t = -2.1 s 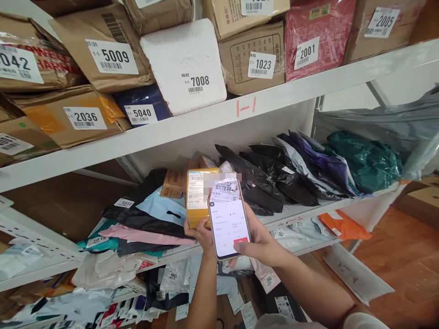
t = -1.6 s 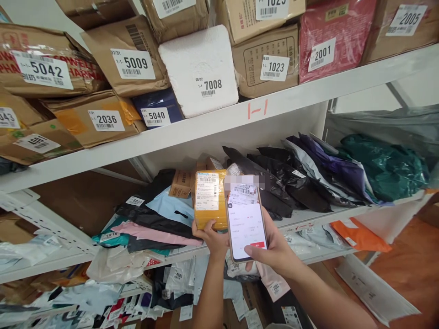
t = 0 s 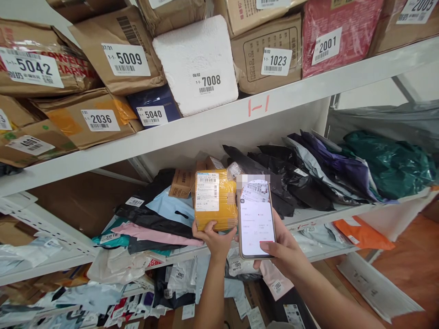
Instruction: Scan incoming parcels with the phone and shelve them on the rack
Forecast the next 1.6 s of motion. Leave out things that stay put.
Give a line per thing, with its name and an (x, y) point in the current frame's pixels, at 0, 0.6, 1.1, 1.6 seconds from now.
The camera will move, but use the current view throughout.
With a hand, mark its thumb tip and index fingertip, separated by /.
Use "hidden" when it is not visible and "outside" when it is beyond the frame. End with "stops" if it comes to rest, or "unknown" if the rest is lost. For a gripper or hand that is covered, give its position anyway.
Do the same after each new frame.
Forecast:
smartphone: (257, 218) (256, 218) (261, 216) (295, 204)
right hand: (259, 243)/(258, 199) (258, 245)/(258, 200) (258, 245)/(262, 205) (298, 225)/(293, 194)

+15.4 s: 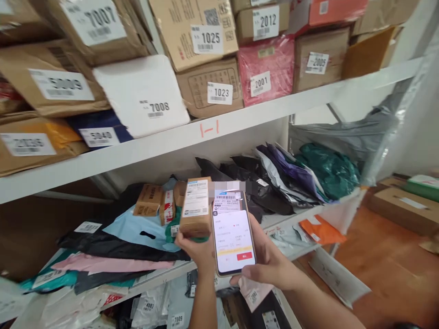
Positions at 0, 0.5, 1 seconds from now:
smartphone: (233, 231) (287, 234) (389, 294)
small brown cardboard box with white label: (196, 207) (234, 217) (282, 231)
right hand: (242, 274)/(234, 213) (290, 266)/(296, 221) (381, 323)/(413, 281)

